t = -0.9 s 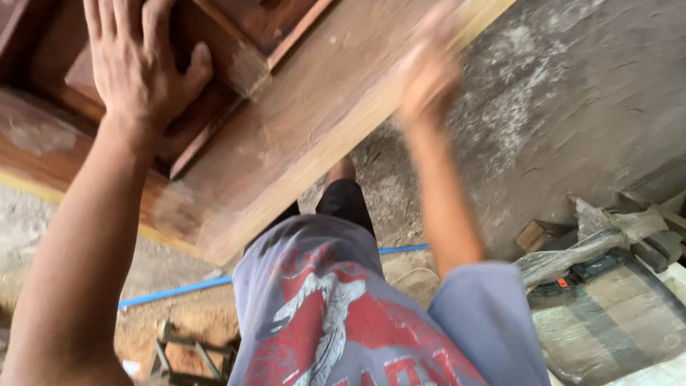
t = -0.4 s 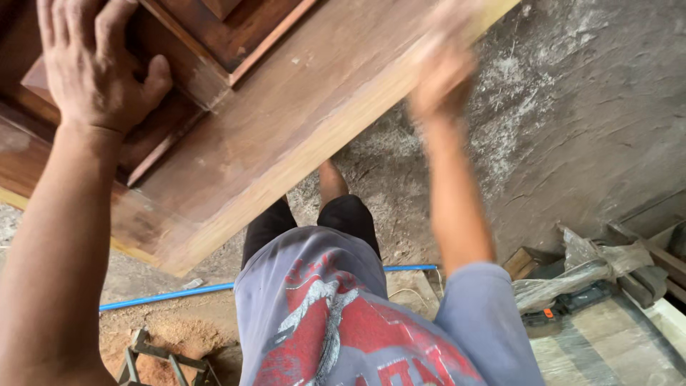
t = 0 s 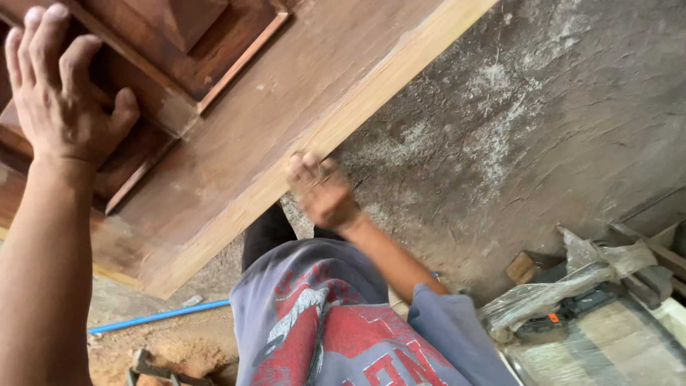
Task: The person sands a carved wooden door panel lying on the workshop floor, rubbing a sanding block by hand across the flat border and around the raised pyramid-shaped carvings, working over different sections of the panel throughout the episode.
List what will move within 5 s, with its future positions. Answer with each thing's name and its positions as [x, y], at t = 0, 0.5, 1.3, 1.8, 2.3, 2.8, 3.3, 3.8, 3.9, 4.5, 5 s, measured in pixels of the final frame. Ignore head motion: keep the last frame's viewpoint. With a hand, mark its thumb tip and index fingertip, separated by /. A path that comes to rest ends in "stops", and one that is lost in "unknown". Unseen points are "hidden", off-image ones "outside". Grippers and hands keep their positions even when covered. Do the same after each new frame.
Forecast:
small piece of sandpaper: [308, 168] [370, 118] [478, 1] outside outside outside outside outside outside outside outside
left hand: [111, 101]/[90, 60] [209, 82]/[192, 32] [338, 81]/[337, 18] [337, 79]/[336, 18] [339, 79]/[339, 18] stops
right hand: [321, 153]/[323, 126] [365, 112]/[385, 74] outside outside outside outside outside outside outside outside outside

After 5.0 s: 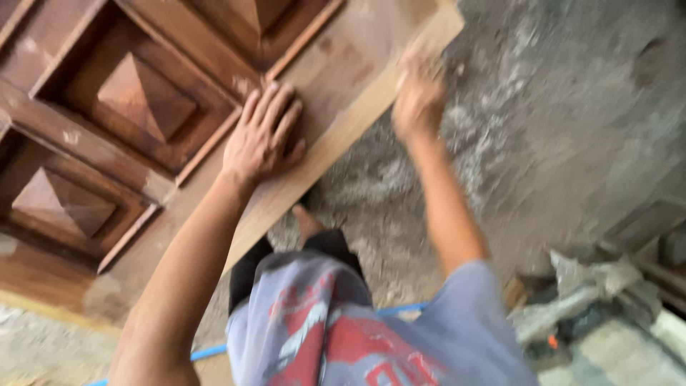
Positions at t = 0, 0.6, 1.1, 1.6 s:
small piece of sandpaper: [428, 69] [427, 69] [455, 18] [418, 1]
left hand: [302, 145]/[297, 103] [304, 144]/[298, 102] [302, 142]/[297, 102] [304, 126]/[303, 86]
right hand: [424, 56]/[425, 53] [417, 59]/[428, 32] [422, 27]/[422, 17] [394, 6]/outside

